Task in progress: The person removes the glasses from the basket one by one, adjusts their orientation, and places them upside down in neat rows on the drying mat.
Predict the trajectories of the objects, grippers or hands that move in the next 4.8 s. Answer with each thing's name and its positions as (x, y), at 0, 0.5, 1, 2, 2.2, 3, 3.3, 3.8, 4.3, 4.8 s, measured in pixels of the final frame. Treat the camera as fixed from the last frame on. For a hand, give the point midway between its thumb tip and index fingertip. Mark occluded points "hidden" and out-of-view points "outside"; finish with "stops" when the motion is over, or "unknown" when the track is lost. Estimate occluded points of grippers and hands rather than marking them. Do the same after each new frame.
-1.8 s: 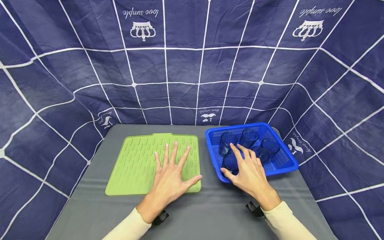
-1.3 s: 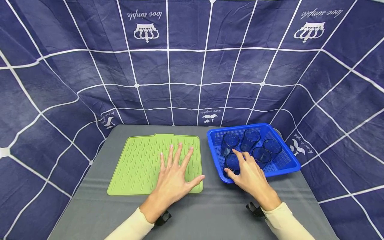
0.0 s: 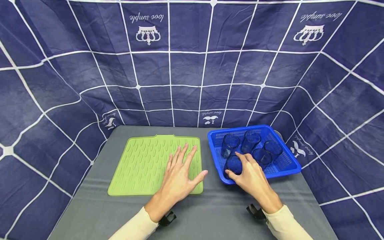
dark blue translucent glass: (233, 167) (232, 164) (233, 154) (218, 151) (216, 152) (202, 148) stops
left hand: (200, 160) (198, 160) (199, 158) (202, 157) (204, 156) (194, 150) (192, 150) (193, 149) (196, 147) (192, 149)
right hand: (231, 162) (231, 157) (231, 151) (223, 146) (222, 146) (213, 142) (212, 144) (213, 148) stops

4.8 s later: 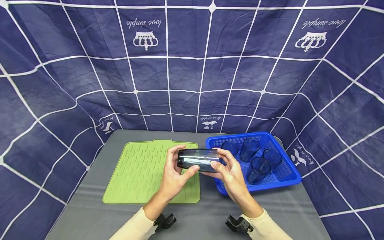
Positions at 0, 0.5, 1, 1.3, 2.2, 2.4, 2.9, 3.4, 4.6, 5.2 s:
dark blue translucent glass: (198, 160) (191, 158) (189, 157) (188, 157) (177, 155) (174, 154) (168, 153) (161, 151) (146, 147) (142, 146)
left hand: (188, 158) (181, 156) (179, 152) (178, 152) (168, 151) (165, 150) (160, 149) (155, 148) (140, 142) (136, 140)
right hand: (211, 158) (204, 158) (201, 157) (200, 158) (200, 160) (200, 160) (202, 160) (208, 159) (225, 155) (228, 155)

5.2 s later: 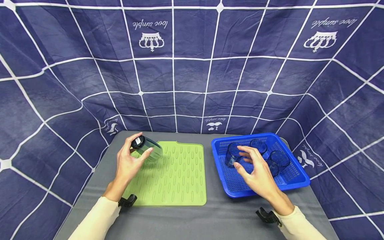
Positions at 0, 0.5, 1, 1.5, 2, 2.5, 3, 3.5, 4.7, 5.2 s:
dark blue translucent glass: (148, 148) (146, 147) (143, 147) stops
right hand: (236, 157) (242, 155) (250, 152) (259, 151) (267, 156) (270, 163) (269, 168) (267, 171) stops

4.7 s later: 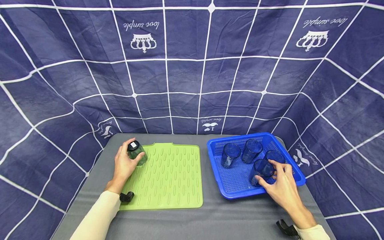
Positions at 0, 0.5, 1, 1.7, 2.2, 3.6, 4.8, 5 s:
dark blue translucent glass: (262, 172) (260, 171) (259, 171) (260, 172) (259, 172) (255, 177) (254, 175) (253, 174)
right hand: (263, 171) (261, 170) (260, 170) (258, 170) (257, 170) (255, 174) (253, 170) (251, 170)

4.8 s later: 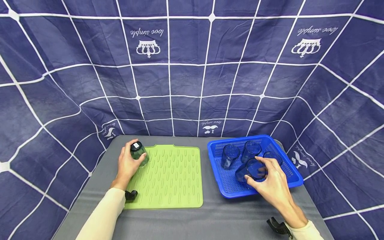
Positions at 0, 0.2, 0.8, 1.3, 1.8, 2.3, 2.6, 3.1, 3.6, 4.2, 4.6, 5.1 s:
dark blue translucent glass: (251, 171) (250, 171) (246, 166) (240, 164) (232, 162) (226, 162) (222, 162) (217, 162) (211, 163) (207, 161) (204, 162) (201, 162)
left hand: (136, 148) (136, 148) (136, 149) (136, 149) (136, 149) (136, 149) (136, 149) (135, 148) (141, 147) (155, 151) (167, 154) (179, 157)
right hand: (251, 169) (249, 169) (247, 166) (240, 164) (233, 162) (226, 162) (223, 162) (217, 162) (213, 162) (210, 161) stops

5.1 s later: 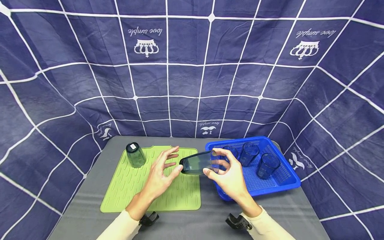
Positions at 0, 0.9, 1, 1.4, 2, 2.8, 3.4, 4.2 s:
dark blue translucent glass: (199, 163) (192, 162) (192, 162) (191, 164) stops
left hand: (177, 158) (186, 162) (186, 163) (185, 165) (184, 166) (179, 165) (181, 164) (182, 161)
right hand: (207, 162) (203, 161) (203, 161) (203, 162) (202, 165) (198, 163) (201, 168) (201, 168)

